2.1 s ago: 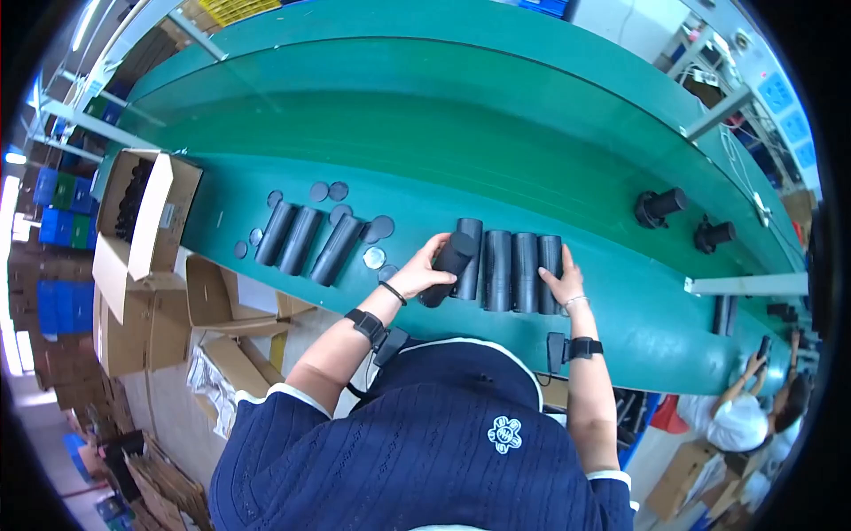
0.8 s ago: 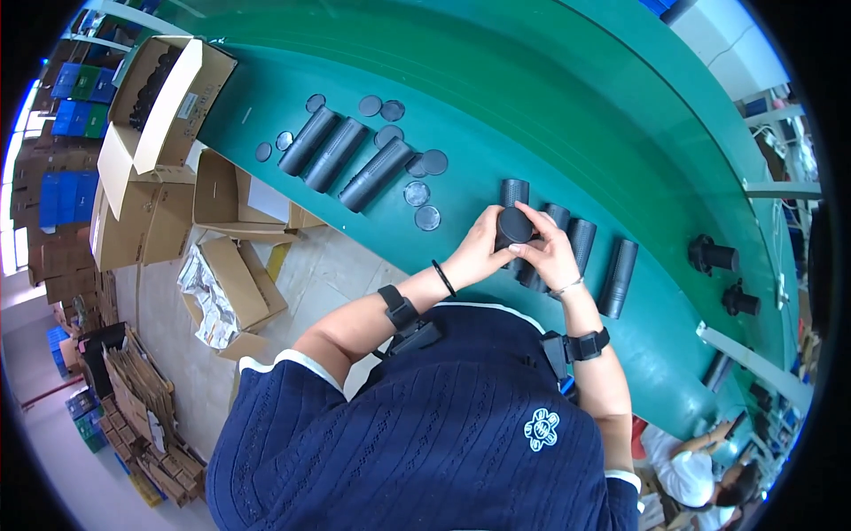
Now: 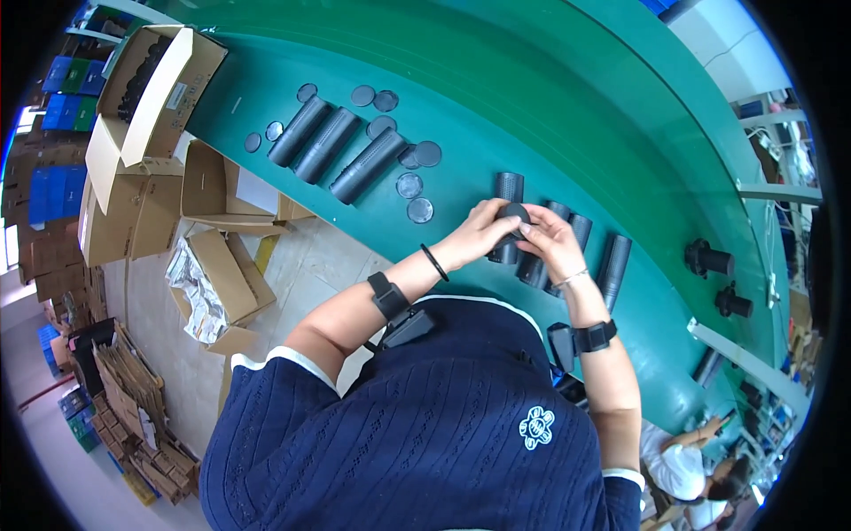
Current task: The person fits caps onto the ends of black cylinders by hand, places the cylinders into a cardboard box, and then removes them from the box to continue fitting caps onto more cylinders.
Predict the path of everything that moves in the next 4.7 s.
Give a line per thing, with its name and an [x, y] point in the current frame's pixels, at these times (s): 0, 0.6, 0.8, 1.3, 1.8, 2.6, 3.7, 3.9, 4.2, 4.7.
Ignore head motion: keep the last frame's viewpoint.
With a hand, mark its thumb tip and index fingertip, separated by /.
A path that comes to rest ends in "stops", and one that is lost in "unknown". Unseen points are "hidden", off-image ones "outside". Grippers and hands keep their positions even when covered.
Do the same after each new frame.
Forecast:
black cylinder: [503, 226] [503, 224] [488, 233] [445, 235] [381, 251] [443, 244] [491, 241] stops
round black cap: [515, 219] [511, 218] [521, 227] [497, 228] [480, 207] [455, 177] stops
round black cap: [410, 185] [410, 185] [410, 185] [410, 185] [410, 185] [479, 207] [499, 237] stops
left hand: [514, 228]/[510, 204] [518, 244]/[505, 202] [518, 256]/[510, 213] [484, 255]/[476, 220] [407, 249]/[392, 218] [458, 250]/[474, 214] [504, 255]/[501, 226] stops
right hand: [523, 226]/[521, 203] [516, 223]/[512, 194] [526, 242]/[519, 207] [488, 238]/[487, 218] [444, 180]/[446, 161] [494, 204]/[473, 188] [500, 262]/[497, 223] stops

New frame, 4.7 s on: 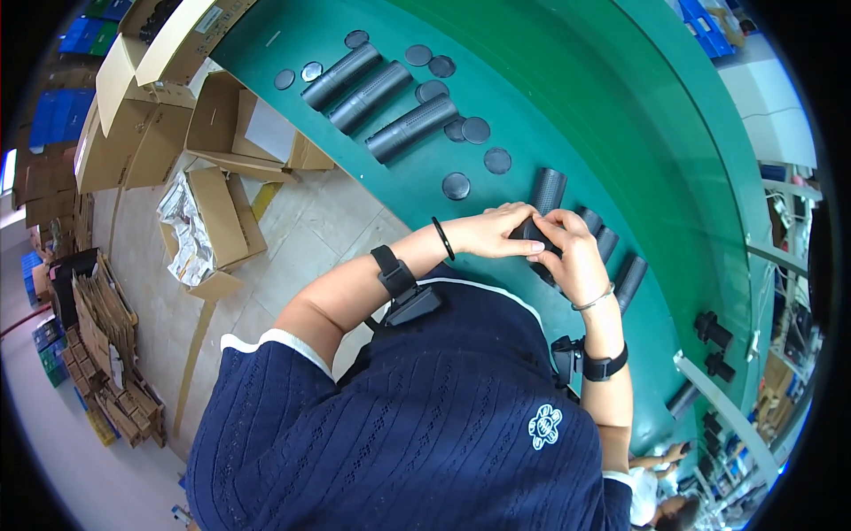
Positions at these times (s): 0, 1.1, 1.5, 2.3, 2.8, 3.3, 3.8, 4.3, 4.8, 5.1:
black cylinder: [527, 235] [507, 233] [503, 241] [542, 253] [581, 265] [774, 394] [713, 276] [733, 298] stops
black cylinder: [547, 195] [547, 195] [547, 195] [547, 195] [547, 195] [551, 209] [556, 225] [604, 243] [634, 256] [675, 226]
round black cap: [536, 234] [525, 235] [517, 239] [506, 218] [515, 240] [577, 222] hidden hidden hidden hidden
left hand: [539, 252]/[536, 224] [527, 255]/[533, 224] [522, 252]/[531, 224] [511, 240]/[512, 196] [519, 258]/[529, 201] [587, 246]/[628, 211] [563, 212]/[548, 164] [573, 260]/[592, 227] [606, 266]/[621, 229] [610, 208]/[588, 171]
right hand: [535, 258]/[538, 217] [525, 259]/[529, 219] [515, 252]/[521, 217] [525, 211]/[513, 202] [537, 231]/[522, 217] [594, 286]/[612, 232] [680, 271]/[697, 271] [666, 255]/[672, 247] [603, 264]/[615, 226] [640, 245]/[670, 221]

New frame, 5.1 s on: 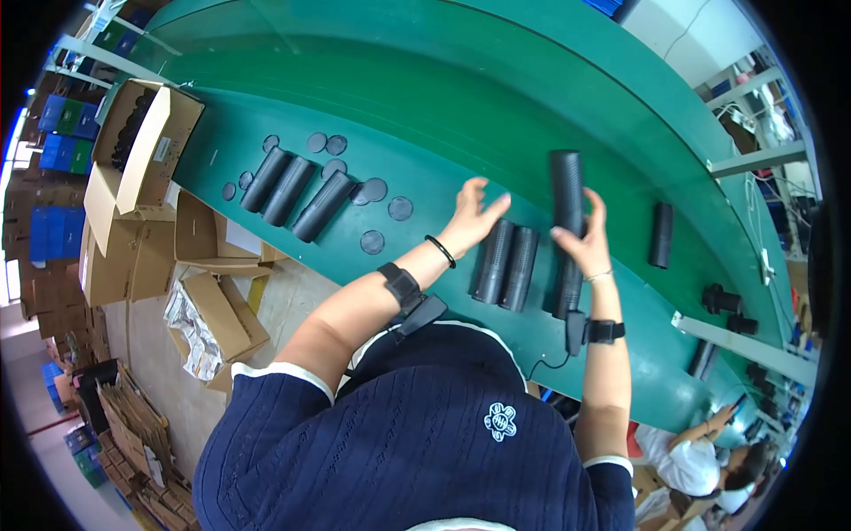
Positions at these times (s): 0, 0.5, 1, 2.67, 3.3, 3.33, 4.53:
black cylinder: [568, 196] [637, 215] [676, 246] stops
black cylinder: [493, 262] [496, 245] [504, 246] [664, 228] stops
black cylinder: [519, 268] [519, 268] [519, 268] [586, 165] [599, 175] stops
black cylinder: [568, 284] [568, 284] [568, 284] [568, 284] [503, 266] [501, 269] [477, 251]
left hand: [506, 210]/[481, 185] [497, 265]/[512, 231] [483, 220]/[508, 212] [469, 216]/[475, 210] [501, 292]/[515, 246] [497, 295]/[514, 248] [469, 275]/[494, 233]
right hand: [558, 232]/[586, 194] [624, 235]/[646, 217] [509, 293]/[514, 239] [565, 190]/[596, 175] [522, 273]/[522, 248] [520, 271]/[518, 249] [491, 253]/[494, 237]

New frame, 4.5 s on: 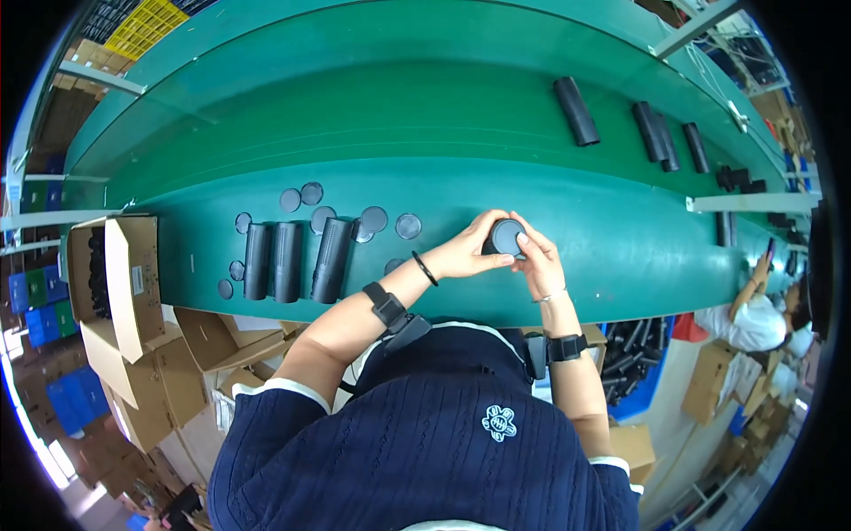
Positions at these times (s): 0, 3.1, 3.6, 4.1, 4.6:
cardboard box of black flanged parts: hidden [527, 497] outside outside outside
left hand: [509, 265]/[512, 214] [582, 423]/[582, 421] [594, 484]/[592, 484] outside [489, 527]/[480, 526]
right hand: [519, 234]/[512, 217] [495, 521]/[493, 517] [452, 527]/[452, 526] outside [372, 515]/[357, 511]

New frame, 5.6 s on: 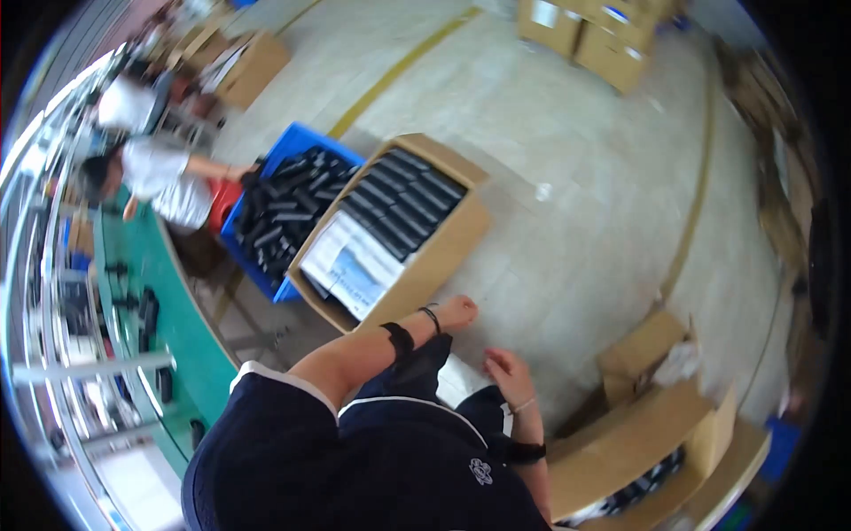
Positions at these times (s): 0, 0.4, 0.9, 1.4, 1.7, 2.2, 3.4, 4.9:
bunch of black cylinders: [412, 215] [412, 215] [415, 242] [413, 235] [409, 239] [404, 245] [400, 269] outside
left hand: [474, 314]/[474, 317] [383, 306]/[387, 306] [408, 264]/[401, 274] [419, 257]/[403, 260] [417, 256]/[408, 257] [414, 257]/[406, 253] [403, 275]/[413, 265] outside/[358, 523]
right hand: [492, 363]/[490, 353] [462, 278]/[462, 274] [461, 212]/[464, 195] [450, 232]/[448, 208] [446, 238]/[442, 213] [444, 243]/[434, 225] [436, 249]/[431, 253] [333, 525]/[317, 514]

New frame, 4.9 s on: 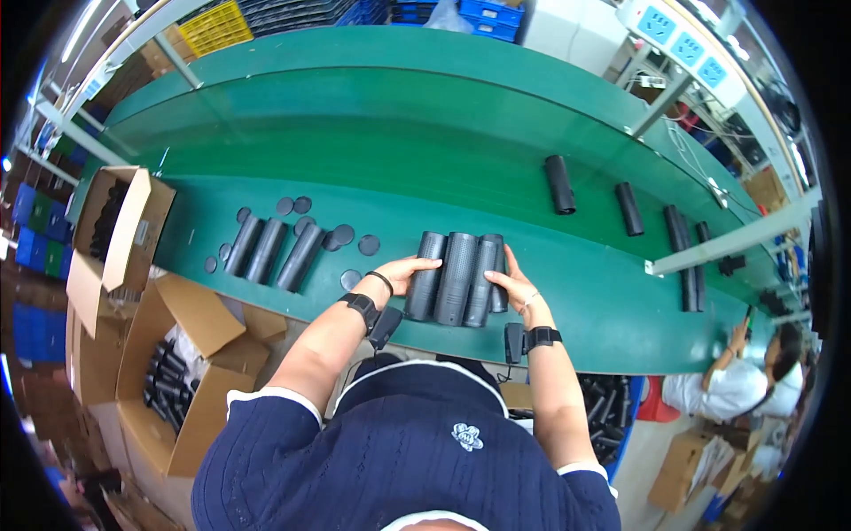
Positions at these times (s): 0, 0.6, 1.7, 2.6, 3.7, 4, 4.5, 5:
bunch of black cylinders: [457, 279] [470, 278] [437, 233] stops
black cylinder: hidden [411, 252] [380, 230] [532, 179] [505, 151] stops
black cylinder: hidden hidden hidden [411, 270] [425, 262] [425, 252] [418, 263] [414, 263]
left hand: [441, 261]/[447, 262] [424, 282]/[421, 246] [404, 260]/[400, 227] [427, 261]/[413, 238] [439, 277]/[437, 246] [436, 271]/[427, 233] [423, 282]/[420, 246] [423, 279]/[415, 246]
right hand: [488, 271]/[505, 246] [516, 269]/[529, 254] [418, 242]/[413, 236] [531, 189]/[547, 178] [442, 248]/[435, 246] [428, 259]/[435, 231] [425, 285]/[417, 239] [419, 289]/[412, 239]

